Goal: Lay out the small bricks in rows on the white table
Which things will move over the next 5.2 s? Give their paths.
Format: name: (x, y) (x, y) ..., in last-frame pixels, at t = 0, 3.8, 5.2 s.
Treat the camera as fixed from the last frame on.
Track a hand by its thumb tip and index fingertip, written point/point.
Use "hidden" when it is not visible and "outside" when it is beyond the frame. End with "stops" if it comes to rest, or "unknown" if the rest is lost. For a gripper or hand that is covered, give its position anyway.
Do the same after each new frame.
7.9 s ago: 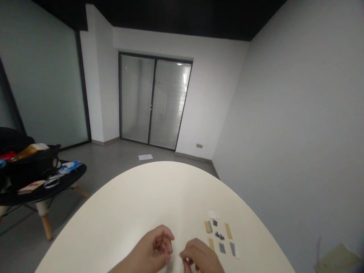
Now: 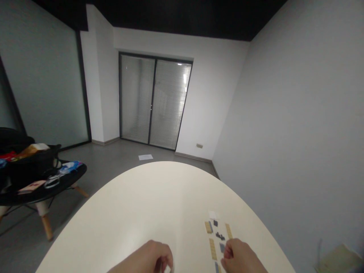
small white brick: (168, 269) (176, 261) hidden
left hand: outside (167, 263)/(168, 259) (170, 261)/(169, 264)

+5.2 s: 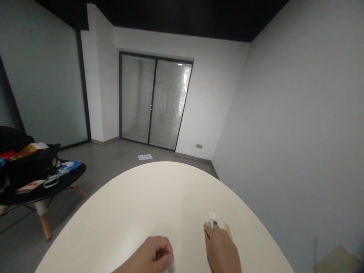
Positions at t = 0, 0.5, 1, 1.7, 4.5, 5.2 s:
left hand: (170, 262)/(168, 265) (170, 260)/(169, 265) (169, 260)/(169, 264) (159, 238)/(163, 232) unknown

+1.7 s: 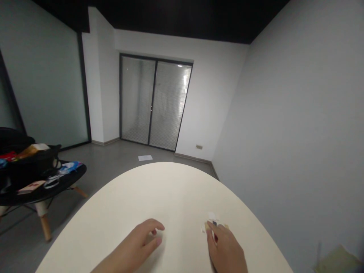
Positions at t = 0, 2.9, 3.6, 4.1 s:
bunch of small tan, grey and white bricks: (216, 226) (216, 226) (216, 226) (218, 251)

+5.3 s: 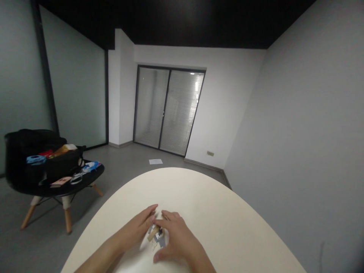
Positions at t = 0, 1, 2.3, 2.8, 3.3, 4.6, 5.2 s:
bunch of small tan, grey and white bricks: (157, 235) (154, 222) (150, 222) (150, 222) (153, 222) (153, 218) (147, 218)
left hand: (154, 216)/(157, 206) (138, 231)/(148, 211) (146, 207)/(150, 198) (151, 249)/(152, 204) (156, 239)/(156, 204) (154, 229)/(155, 203) (144, 203)/(144, 192)
right hand: (153, 267)/(153, 223) (165, 249)/(163, 240) (169, 269)/(168, 260) (161, 225)/(159, 225) (165, 221)/(156, 219) (169, 229)/(158, 221) (169, 228)/(160, 217)

